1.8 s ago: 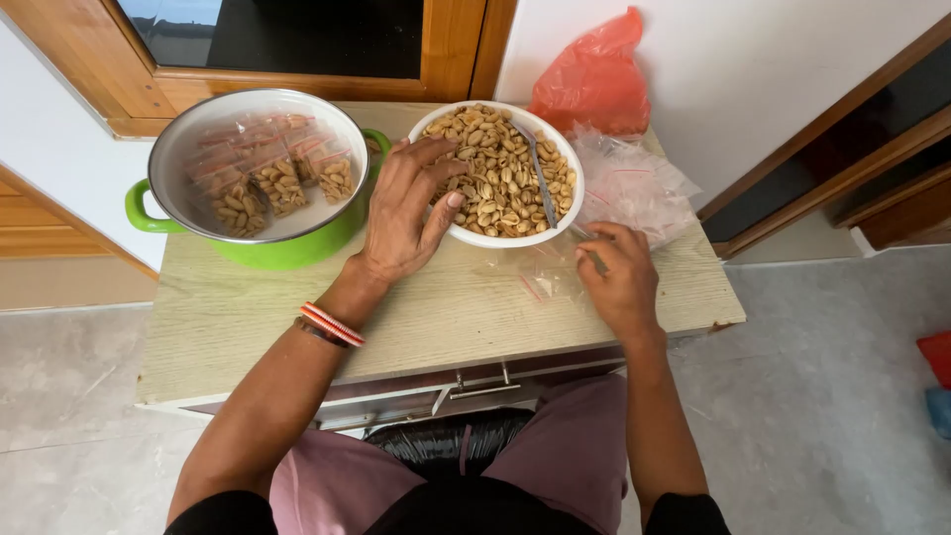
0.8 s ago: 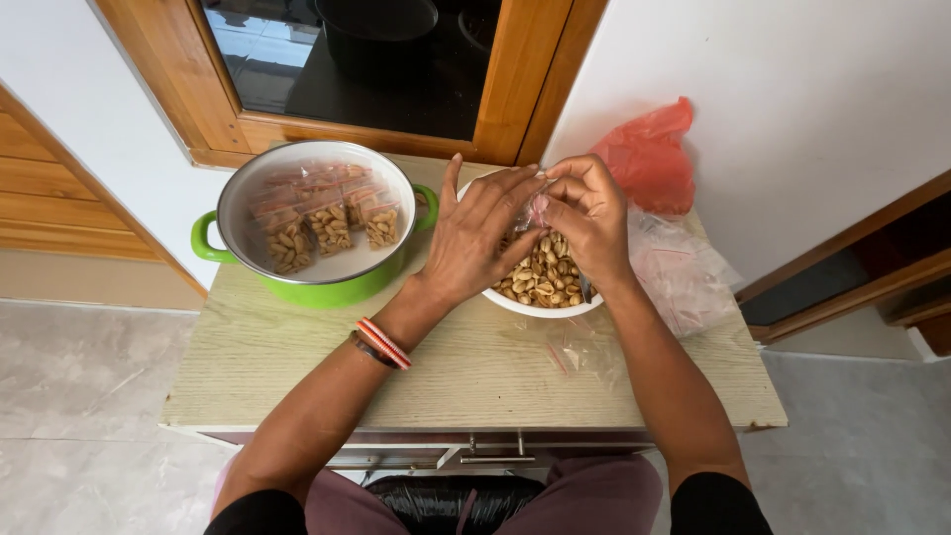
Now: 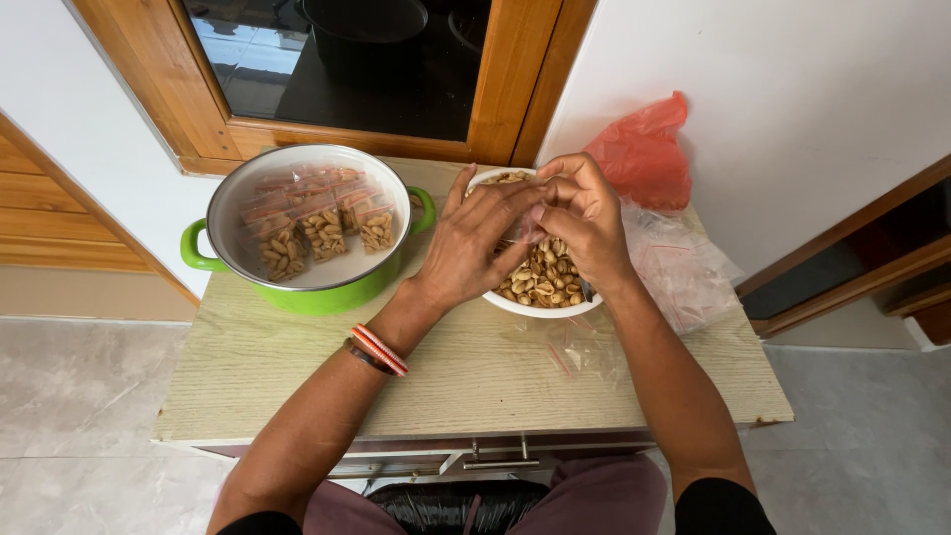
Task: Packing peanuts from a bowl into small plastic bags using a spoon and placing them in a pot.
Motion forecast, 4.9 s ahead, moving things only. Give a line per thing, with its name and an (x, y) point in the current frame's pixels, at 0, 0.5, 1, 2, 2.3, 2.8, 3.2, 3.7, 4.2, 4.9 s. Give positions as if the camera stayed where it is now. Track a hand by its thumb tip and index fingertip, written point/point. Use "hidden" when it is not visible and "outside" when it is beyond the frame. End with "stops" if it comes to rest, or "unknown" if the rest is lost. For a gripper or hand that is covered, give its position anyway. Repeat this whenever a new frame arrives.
small clear plastic zip bag: (529, 213) (531, 206) (525, 186) (526, 180) (522, 181) (528, 178) (519, 182) (520, 190) (518, 204) (508, 200)
left hand: (540, 235)/(542, 194) (511, 208)/(521, 194) (506, 192)/(508, 192) (492, 187)/(495, 177) (484, 179)/(487, 172) (511, 209)/(506, 202) (490, 199)/(489, 199) (532, 221)/(518, 160) (530, 221)/(521, 170) (526, 218)/(511, 171)
right hand: (530, 211)/(540, 173) (562, 201)/(552, 182) (545, 196)/(546, 181) (557, 180)/(564, 174) (560, 181)/(561, 180) (567, 176)/(571, 177) (563, 179)/(565, 183) (532, 200)/(534, 200) (538, 191)/(521, 209) (562, 182)/(554, 169)

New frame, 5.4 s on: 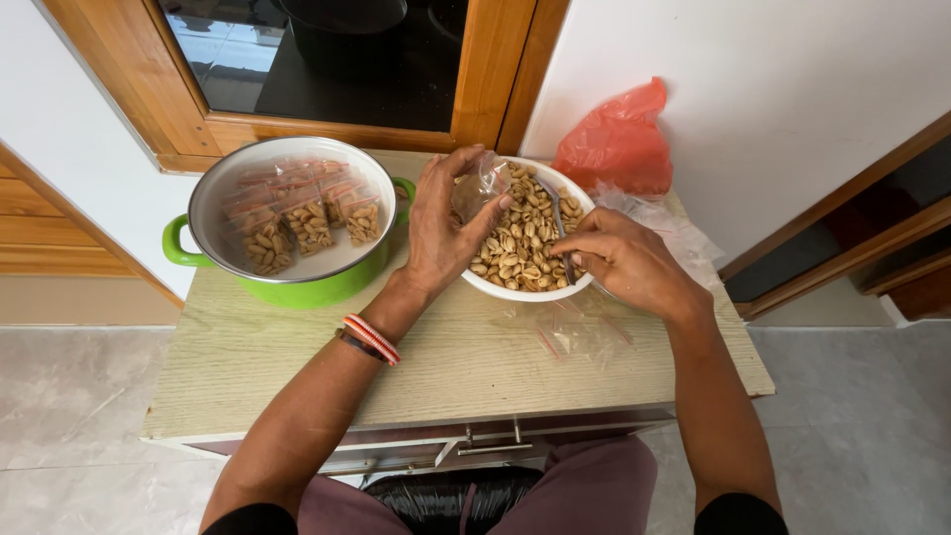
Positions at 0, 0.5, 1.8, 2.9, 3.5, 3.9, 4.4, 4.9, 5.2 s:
metal spoon: (559, 226) (582, 199) (591, 140) (605, 151) (618, 158) (618, 173) (615, 171) (599, 152) (590, 162)
right hand: (577, 259)/(556, 252) (592, 209)/(583, 204) (650, 132)/(620, 134) (667, 128)/(633, 139) (683, 126)/(646, 143) (668, 129)/(632, 158) (657, 130)/(624, 158) (675, 133)/(628, 145) (664, 133)/(621, 152)

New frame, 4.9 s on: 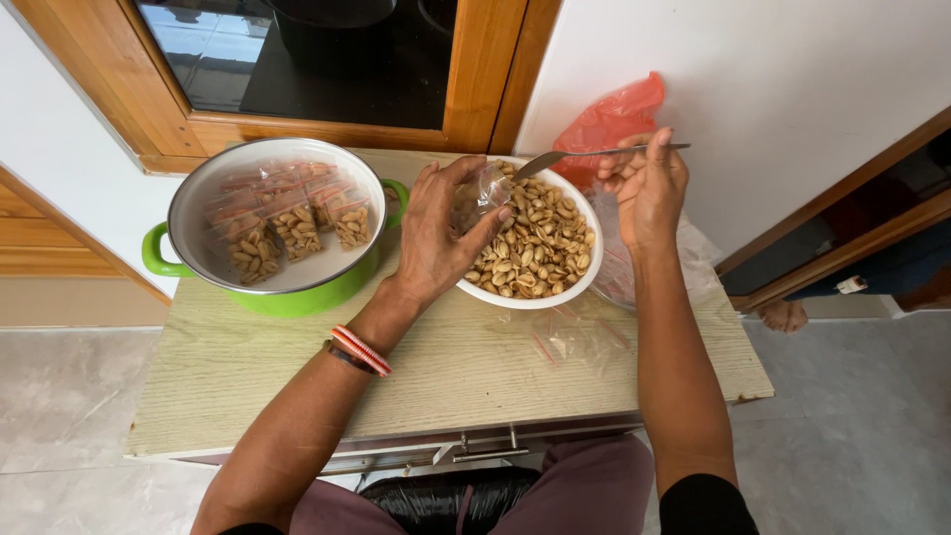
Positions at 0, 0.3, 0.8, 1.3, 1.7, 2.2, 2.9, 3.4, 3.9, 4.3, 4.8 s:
small clear plastic zip bag: (484, 193) (484, 193) (465, 183) stops
metal spoon: (594, 153) (585, 163) (571, 144) (558, 158) (586, 160) (555, 151) (566, 154) (576, 162) (596, 160) (591, 159) (605, 175)
left hand: (509, 210)/(480, 157) (510, 211)/(481, 158) (493, 196)/(460, 144) (480, 185)/(444, 138) (484, 187)/(451, 143) (485, 188)/(451, 144) (485, 189)/(452, 143) (486, 190)/(452, 144) stops
right hand: (673, 132)/(624, 144) (661, 131)/(617, 151) (631, 137)/(598, 140) (606, 147)/(576, 152) (655, 138)/(620, 150) (599, 143)/(567, 144) (618, 138)/(580, 149) (633, 138)/(594, 151) (664, 139)/(628, 149) (647, 136)/(613, 151) (662, 136)/(627, 159)

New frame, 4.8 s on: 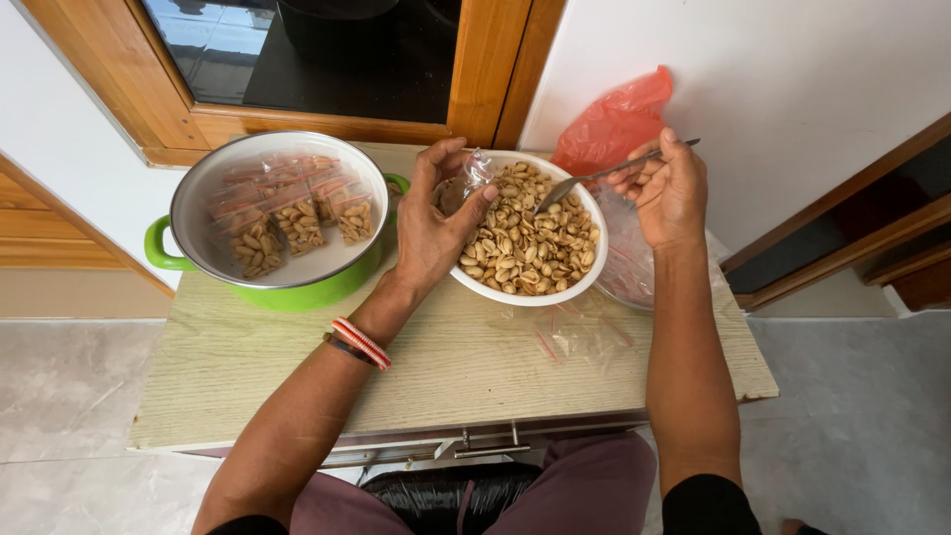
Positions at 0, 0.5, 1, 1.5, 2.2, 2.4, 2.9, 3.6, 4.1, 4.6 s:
metal spoon: (611, 171) (633, 171) (630, 198) (615, 171) (602, 169) (629, 151) (581, 157) (603, 173) stops
right hand: (670, 131)/(634, 155) (696, 131)/(663, 155) (665, 150)/(651, 175) (674, 141)/(653, 158) (668, 138)/(644, 155) (701, 129)/(663, 140) (638, 138)/(606, 146) (638, 140)/(611, 164) (646, 135)/(621, 159) (653, 133)/(626, 159)

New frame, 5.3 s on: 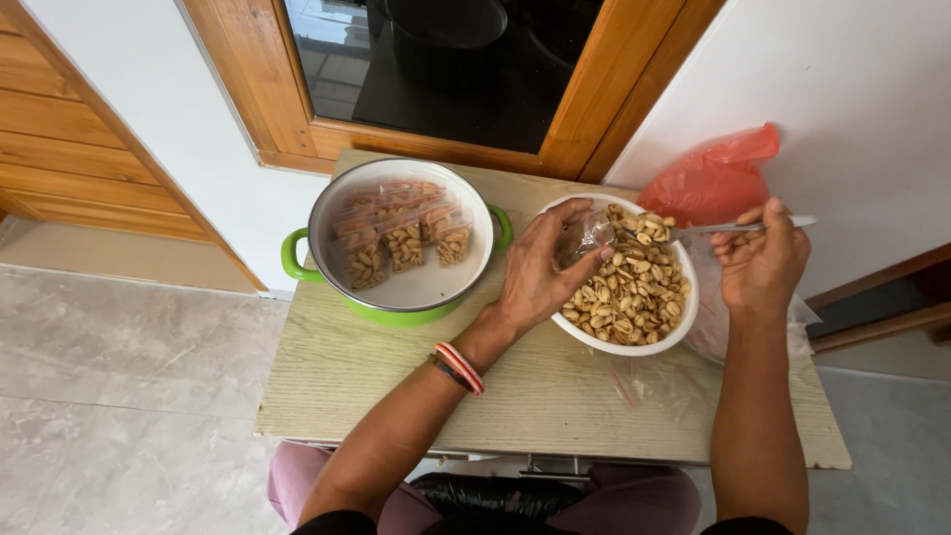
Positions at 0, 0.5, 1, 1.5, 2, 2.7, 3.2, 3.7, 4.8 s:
small clear plastic zip bag: (585, 235) (585, 235) (588, 237) (588, 242) (590, 244) (586, 245) (593, 252) (591, 253) (585, 250)
metal spoon: (709, 229) (738, 224) (724, 236) (721, 245) (720, 227) (705, 219) (704, 221) (716, 226) (709, 230)
spoonful of peanuts: (640, 226) (659, 231) (650, 238) (648, 242) (639, 232) (628, 236) (628, 243) (627, 249) (620, 249)
left hand: (609, 254)/(588, 203) (607, 256)/(586, 204) (609, 261)/(592, 208) (608, 263)/(592, 209) (610, 266)/(595, 212) (608, 268)/(598, 213) (608, 271)/(608, 222) (609, 270)/(604, 218) (607, 269)/(600, 217)
right hand: (772, 200)/(741, 221) (809, 183)/(770, 213) (789, 203)/(756, 227) (785, 218)/(751, 238) (786, 188)/(748, 213) (759, 171)/(725, 203) (766, 169)/(725, 201) (775, 179)/(737, 210) (775, 188)/(732, 218)

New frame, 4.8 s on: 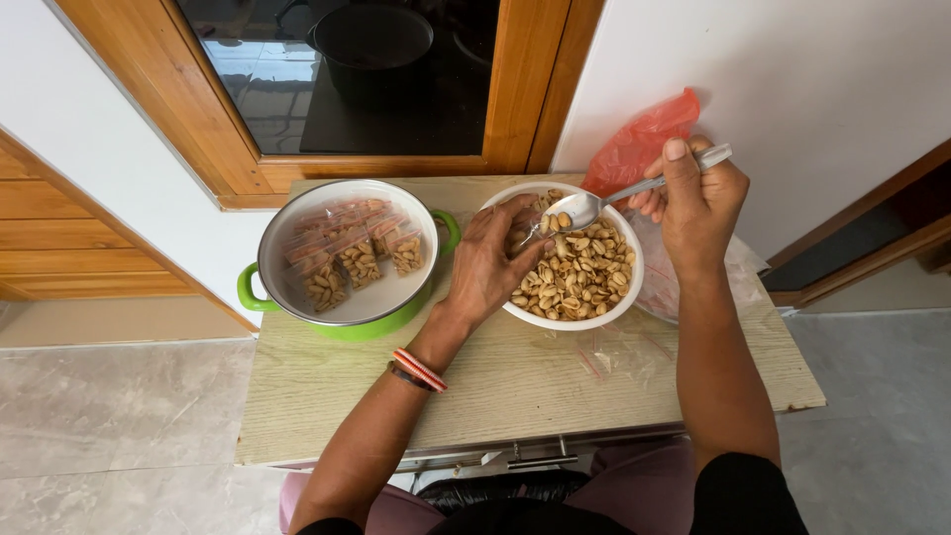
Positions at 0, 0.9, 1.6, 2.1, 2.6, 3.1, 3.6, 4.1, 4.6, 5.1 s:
metal spoon: (630, 190) (659, 187) (641, 200) (629, 200) (628, 186) (629, 177) (625, 183) (677, 193) (644, 206) (648, 202)
left hand: (551, 245)/(533, 197) (547, 235)/(524, 187) (548, 231)/(520, 183) (541, 228)/(515, 185) (539, 229)/(513, 187) (541, 230)/(514, 188) (539, 231)/(514, 189) (543, 232)/(516, 190) (547, 235)/(520, 188) (549, 239)/(520, 189)
right hand: (677, 141)/(649, 176) (719, 147)/(681, 178) (711, 162)/(665, 187) (686, 161)/(648, 186) (689, 163)/(650, 179) (677, 161)/(648, 175) (675, 166)/(642, 181) (752, 157)/(694, 183) (692, 154)/(653, 196) (711, 147)/(669, 186)

